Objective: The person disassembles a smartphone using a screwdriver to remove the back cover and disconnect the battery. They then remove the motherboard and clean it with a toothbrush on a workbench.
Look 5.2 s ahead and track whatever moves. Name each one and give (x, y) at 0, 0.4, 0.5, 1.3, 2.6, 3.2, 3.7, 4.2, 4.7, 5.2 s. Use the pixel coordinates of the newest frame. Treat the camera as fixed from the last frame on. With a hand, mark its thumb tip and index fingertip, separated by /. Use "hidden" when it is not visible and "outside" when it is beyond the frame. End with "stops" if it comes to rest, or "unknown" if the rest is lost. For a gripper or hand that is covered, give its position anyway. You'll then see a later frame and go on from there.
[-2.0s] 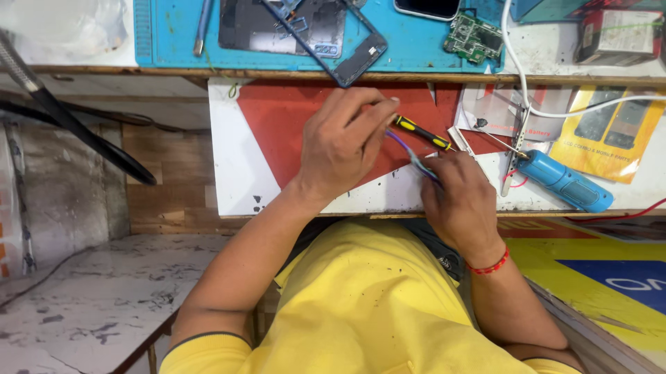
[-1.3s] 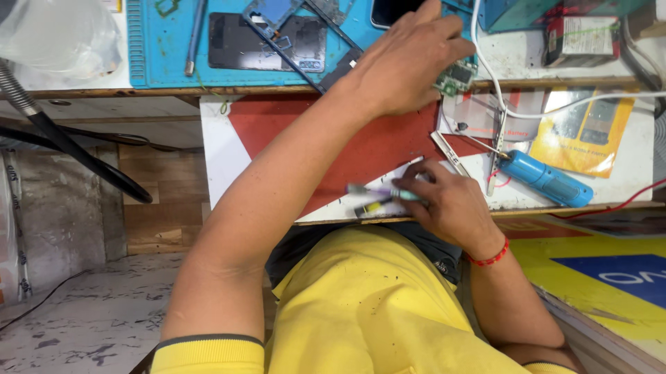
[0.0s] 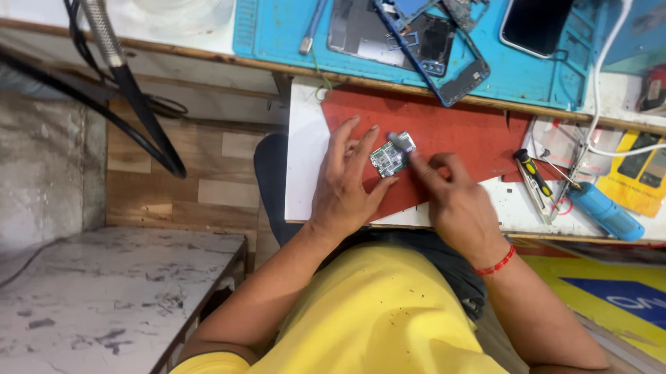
purple toothbrush: (410, 155) (401, 159) (393, 158) (412, 162) (394, 178) (404, 150) (416, 160) (427, 168) (446, 168) (454, 165)
green phone motherboard: (392, 155) (388, 154) (390, 154) (408, 167) (394, 171) (400, 167) (403, 164) (412, 168) (464, 215) (464, 215)
left hand: (392, 180)/(375, 124) (386, 182)/(371, 135) (387, 179)/(370, 145) (397, 188)/(378, 163) (388, 193)/(366, 167) (393, 190)/(372, 167) (393, 186)/(375, 163) (403, 192)/(382, 163) (567, 328)/(560, 267) outside
right hand: (433, 194)/(409, 159) (432, 190)/(405, 158) (433, 181)/(402, 153) (450, 182)/(414, 163) (433, 200)/(406, 173) (446, 189)/(410, 165) (458, 176)/(418, 161) (465, 197)/(436, 168) (452, 203)/(450, 167) (458, 211)/(459, 173)

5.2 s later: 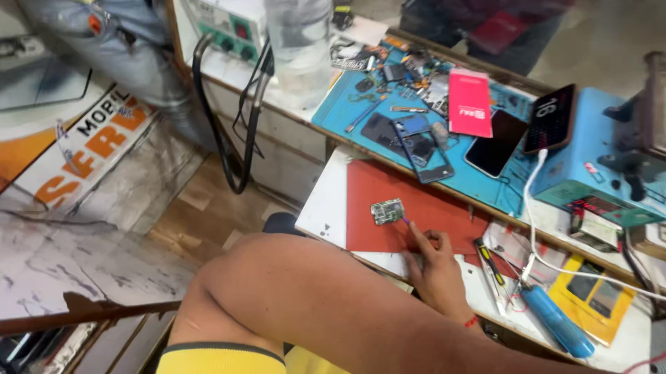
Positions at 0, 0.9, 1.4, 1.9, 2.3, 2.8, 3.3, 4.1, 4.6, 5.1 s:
purple toothbrush: (408, 222) (417, 210) (393, 218) (387, 226) (386, 230) (389, 229) (391, 228) (396, 227) (392, 228) (389, 229)
left hand: outside (387, 242)/(380, 214) (384, 217)/(387, 181) (375, 232)/(376, 199) (373, 233)/(376, 196) (382, 232)/(375, 209) (387, 233)/(375, 211) (384, 236)/(375, 210) stops
right hand: (403, 262)/(410, 229) (423, 248)/(421, 219) (409, 246)/(398, 214) (401, 258)/(391, 226) (395, 258)/(389, 228) (557, 268)/(557, 234) (412, 260)/(394, 228) (419, 257)/(406, 228) (557, 255)/(580, 232) unknown

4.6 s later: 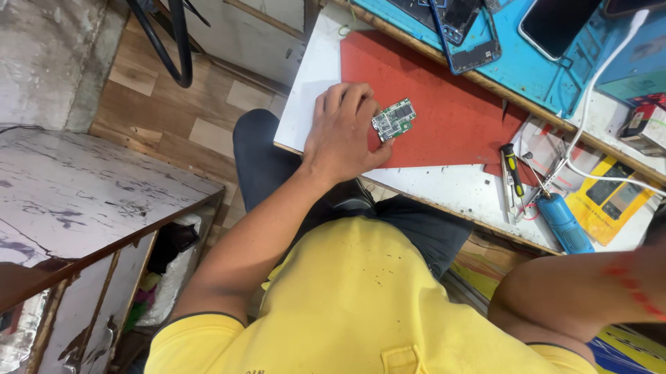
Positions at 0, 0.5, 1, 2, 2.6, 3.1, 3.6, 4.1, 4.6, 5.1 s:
purple toothbrush: (397, 132) (392, 133) (387, 135) (402, 116) (403, 119) (394, 110) (394, 126) stops
green phone motherboard: (393, 119) (391, 117) (389, 116) (387, 112) (393, 110) (393, 115) (393, 110) (393, 108) (393, 109) (399, 101)
left hand: (387, 144)/(374, 112) (382, 142)/(370, 111) (382, 141)/(370, 96) (380, 140)/(371, 100) (383, 135)/(377, 98) (383, 139)/(376, 99) (384, 135)/(376, 96) (384, 133)/(376, 93) stops

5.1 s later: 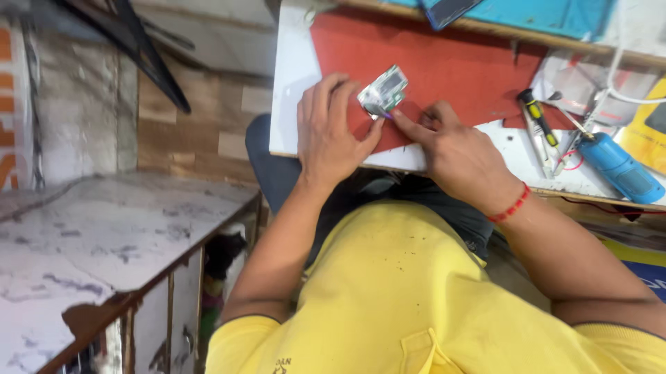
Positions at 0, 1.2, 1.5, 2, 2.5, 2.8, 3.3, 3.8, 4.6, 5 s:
purple toothbrush: (388, 115) (417, 101) (402, 114) (409, 113) (408, 101) (391, 110) (394, 118) (401, 100) (393, 110) (390, 105)
green phone motherboard: (383, 91) (390, 116) (388, 115) (389, 120) (389, 109) (387, 102) (390, 102) (389, 100) stops
left hand: (378, 125)/(358, 86) (386, 139)/(366, 110) (385, 141)/(365, 111) (388, 146)/(365, 118) (385, 138)/(365, 108) (382, 133)/(361, 101) (384, 125)/(366, 98) (385, 127)/(364, 95) (383, 124)/(363, 89) (380, 123)/(362, 92)
right hand: (428, 140)/(396, 106) (450, 134)/(424, 94) (433, 150)/(406, 115) (437, 151)/(410, 118) (436, 146)/(409, 113) (431, 135)/(407, 98) (440, 138)/(411, 104) (432, 134)/(402, 103) (434, 134)/(406, 98) (429, 126)/(404, 93)

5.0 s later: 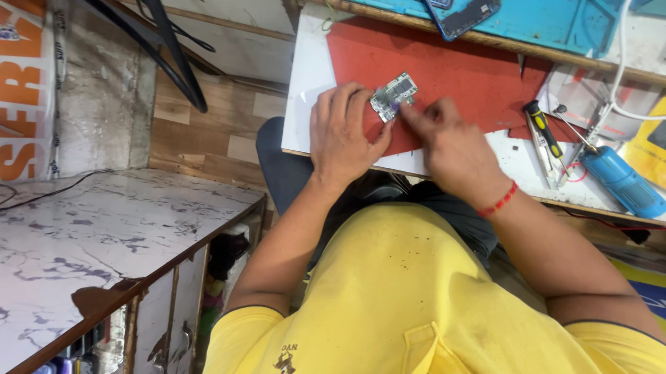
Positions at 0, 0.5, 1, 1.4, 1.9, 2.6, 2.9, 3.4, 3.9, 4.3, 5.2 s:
purple toothbrush: (396, 106) (394, 117) (405, 117) (409, 100) (407, 89) (404, 89) (398, 119) (395, 108) (404, 101) (399, 105) (415, 98)
right hand: (435, 127)/(411, 94) (438, 135)/(410, 104) (432, 145)/(405, 109) (436, 135)/(412, 100) (434, 136)/(405, 103) (437, 129)/(409, 95) (441, 141)/(414, 108) (437, 138)/(407, 102) (434, 134)/(407, 101) (439, 136)/(408, 105) (439, 143)/(413, 109)

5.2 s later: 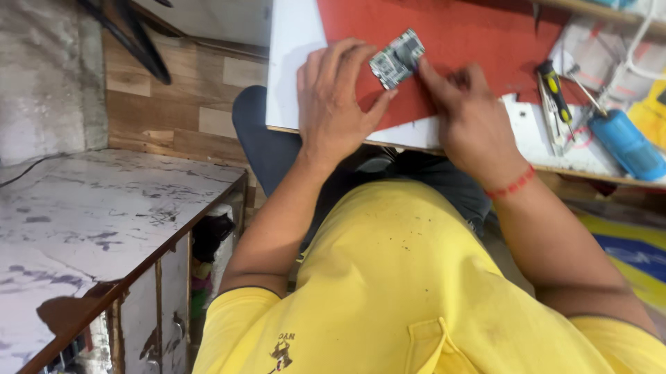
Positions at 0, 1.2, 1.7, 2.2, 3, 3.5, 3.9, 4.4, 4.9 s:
purple toothbrush: (416, 62) (422, 43) (410, 58) (420, 60) (415, 39) (423, 56) (406, 125) (404, 70) (404, 82)
green phone motherboard: (396, 59) (398, 59) (405, 57) (403, 58) (396, 61) (400, 60) (406, 115) (408, 59) (407, 66)
left hand: (388, 95)/(370, 49) (392, 93)/(375, 58) (393, 93)/(375, 59) (394, 92)/(375, 58) (387, 95)/(369, 60) (390, 95)/(371, 61) (401, 139)/(382, 106) (400, 92)/(378, 57) (398, 99)/(376, 64)
right hand: (442, 114)/(414, 75) (452, 96)/(424, 55) (452, 90)/(422, 49) (451, 104)/(421, 65) (449, 94)/(425, 46) (454, 98)/(426, 60) (445, 151)/(414, 110) (448, 93)/(416, 53) (447, 102)/(415, 62)

